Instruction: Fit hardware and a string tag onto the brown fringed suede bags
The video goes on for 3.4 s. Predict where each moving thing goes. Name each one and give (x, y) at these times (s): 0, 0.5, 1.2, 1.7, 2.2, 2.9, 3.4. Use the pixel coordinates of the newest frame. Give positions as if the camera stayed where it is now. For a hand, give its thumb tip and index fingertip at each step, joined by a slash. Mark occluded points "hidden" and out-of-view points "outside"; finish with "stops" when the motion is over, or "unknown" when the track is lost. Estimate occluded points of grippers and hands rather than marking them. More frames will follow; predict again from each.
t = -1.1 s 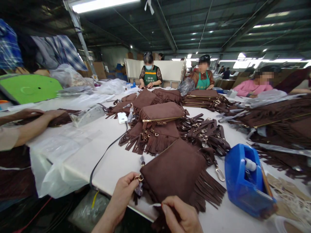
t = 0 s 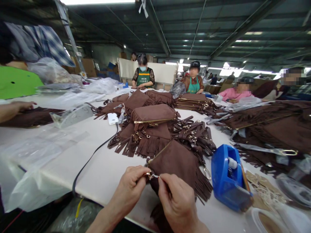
left hand: (145, 175)/(152, 178) (147, 176)/(154, 180) (147, 173)/(156, 176) (151, 178)/(159, 182) (152, 184)/(154, 188) (147, 190)/(152, 190) (146, 190)/(151, 189)
right hand: (163, 180)/(158, 183) (169, 178)/(164, 182) (169, 181)/(166, 190) (167, 181)/(163, 189) (163, 185)/(160, 192) (156, 195)/(153, 187) (156, 198)/(148, 190)

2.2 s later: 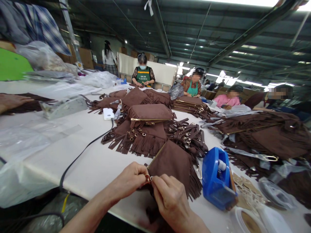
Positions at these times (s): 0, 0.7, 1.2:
brown fringed suede bag: (173, 164) (166, 168) (170, 168)
left hand: (146, 181)/(147, 185) (140, 187)/(145, 187) (139, 187)/(144, 186)
right hand: (157, 182)/(153, 189) (149, 192)/(146, 184) (148, 194)/(141, 187)

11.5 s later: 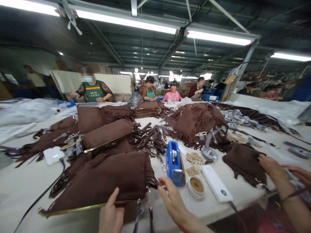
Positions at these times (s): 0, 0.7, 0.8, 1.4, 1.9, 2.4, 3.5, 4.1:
brown fringed suede bag: (107, 181) (111, 189) (111, 188) (112, 187) (112, 186) (116, 188) (116, 188) (115, 191)
left hand: (119, 191)/(117, 185) (124, 192)/(121, 187) (124, 192)/(122, 187) (124, 192)/(120, 185) (135, 198)/(132, 196) (148, 195)/(147, 201) (141, 204)/(143, 202) outside
right hand: (161, 186)/(158, 182) (161, 205)/(158, 209) (154, 208)/(156, 211) (164, 205)/(160, 201) (152, 203)/(146, 192) (153, 196)/(143, 191) (152, 193)/(143, 192) (153, 194)/(146, 196)

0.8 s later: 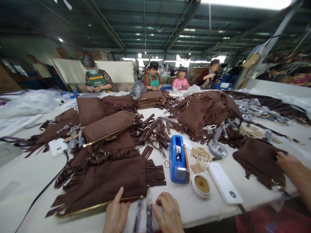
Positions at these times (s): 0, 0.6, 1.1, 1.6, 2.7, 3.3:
left hand: (125, 187)/(122, 182) (124, 187)/(120, 180) (135, 195)/(132, 192) (149, 191)/(147, 198) (142, 200)/(144, 197) (62, 232)/(66, 232)
right hand: (154, 206)/(156, 208) (165, 202)/(161, 198) (153, 201)/(147, 189) (154, 192)/(144, 187) (153, 189)/(144, 187) (154, 191)/(146, 192)

